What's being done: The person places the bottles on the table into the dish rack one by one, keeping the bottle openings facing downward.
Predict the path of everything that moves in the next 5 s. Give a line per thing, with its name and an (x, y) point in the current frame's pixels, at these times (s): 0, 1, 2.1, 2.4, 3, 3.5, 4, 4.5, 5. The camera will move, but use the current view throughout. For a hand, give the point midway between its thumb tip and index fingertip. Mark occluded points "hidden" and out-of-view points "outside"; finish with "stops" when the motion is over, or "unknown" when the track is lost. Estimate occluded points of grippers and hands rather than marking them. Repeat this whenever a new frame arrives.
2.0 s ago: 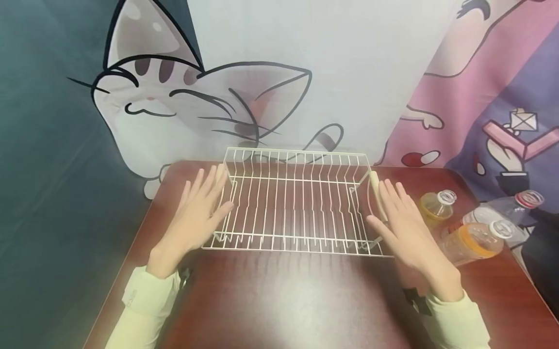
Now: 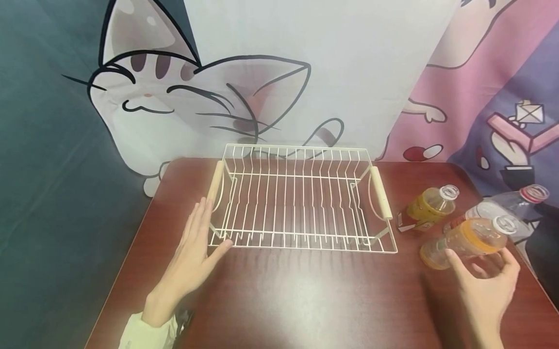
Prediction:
clear bottle with orange label: (466, 242) (481, 243) (439, 229) (420, 228) (370, 229) (344, 239) (338, 244) (334, 245) (333, 238)
left hand: (218, 221) (218, 219) (245, 217) (254, 216) (281, 229) (302, 245) (310, 249) (309, 249) (303, 242)
right hand: (473, 249) (476, 245) (451, 229) (437, 228) (389, 229) (361, 240) (351, 246) (349, 244) (365, 233)

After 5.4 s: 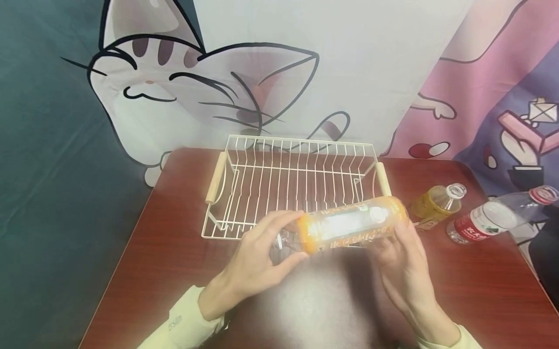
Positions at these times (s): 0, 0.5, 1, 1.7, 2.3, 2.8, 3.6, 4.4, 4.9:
clear bottle with orange label: (341, 227) (346, 222) (355, 213) (347, 194) (332, 155) (307, 126) (269, 126) (256, 141) (251, 148)
left hand: (305, 235) (311, 242) (321, 253) (277, 228) (218, 204) (220, 209) (223, 210) unknown
right hand: (392, 212) (377, 199) (379, 179) (364, 152) (347, 104) (318, 80) (273, 88) (259, 106) (254, 116)

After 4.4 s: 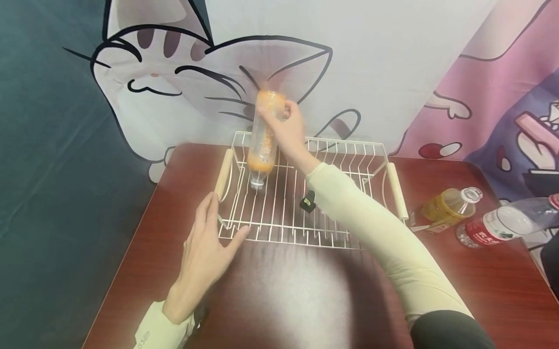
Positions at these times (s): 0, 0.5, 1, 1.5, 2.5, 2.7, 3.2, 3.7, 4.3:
clear bottle with orange label: (265, 139) (259, 146) stops
right hand: (268, 102) (263, 113) (262, 116) (262, 116) (260, 120) (260, 120) (276, 117) (307, 121) (388, 139)

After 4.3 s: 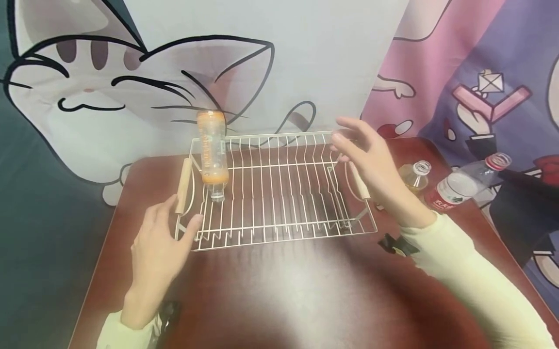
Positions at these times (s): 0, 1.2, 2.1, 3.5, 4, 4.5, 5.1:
bottle with yellow and red label: (410, 178) (410, 178) (403, 183) (415, 177) (403, 176) (362, 198) (325, 228)
left hand: (183, 205) (183, 203) (182, 207) (181, 209) (196, 209) (241, 211) (295, 232)
right hand: (335, 128) (431, 177) (404, 188) (409, 181) (400, 180) (367, 198) (334, 226)

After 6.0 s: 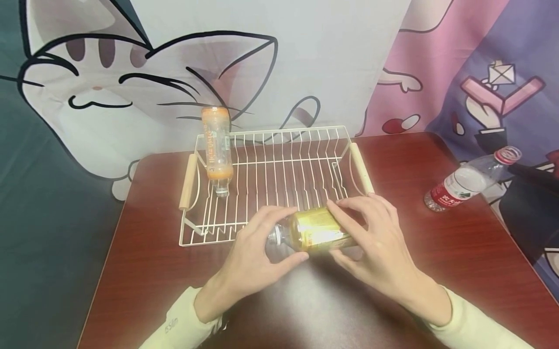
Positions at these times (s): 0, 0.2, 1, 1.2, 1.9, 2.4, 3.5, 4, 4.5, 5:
bottle with yellow and red label: (321, 227) (318, 228) (313, 207) (316, 207) (316, 203) (317, 193) (286, 118) (269, 104) (261, 103) (254, 117)
left hand: (302, 234) (299, 234) (284, 226) (286, 227) (288, 230) (285, 227) (212, 218) stops
right hand: (330, 227) (325, 227) (354, 190) (353, 187) (347, 170) (343, 154) (293, 75) (274, 62) (263, 65) (252, 82)

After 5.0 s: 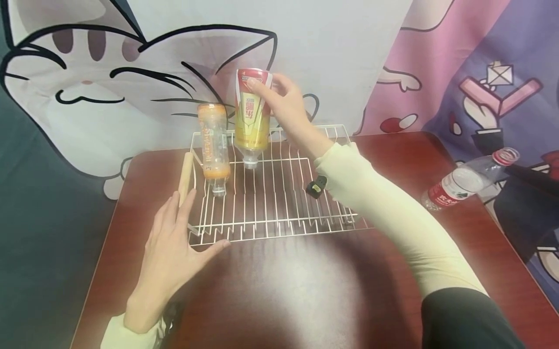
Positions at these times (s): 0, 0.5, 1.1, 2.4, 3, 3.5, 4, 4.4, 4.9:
bottle with yellow and red label: (252, 115) (250, 131) (246, 144) (247, 153) stops
left hand: (208, 215) (207, 214) (206, 213) (207, 213) (208, 213) (208, 212) (207, 211) (205, 209) (198, 202)
right hand: (251, 79) (250, 98) (247, 112) (245, 122) (247, 122) (248, 122) (252, 109) (277, 71) (341, 65)

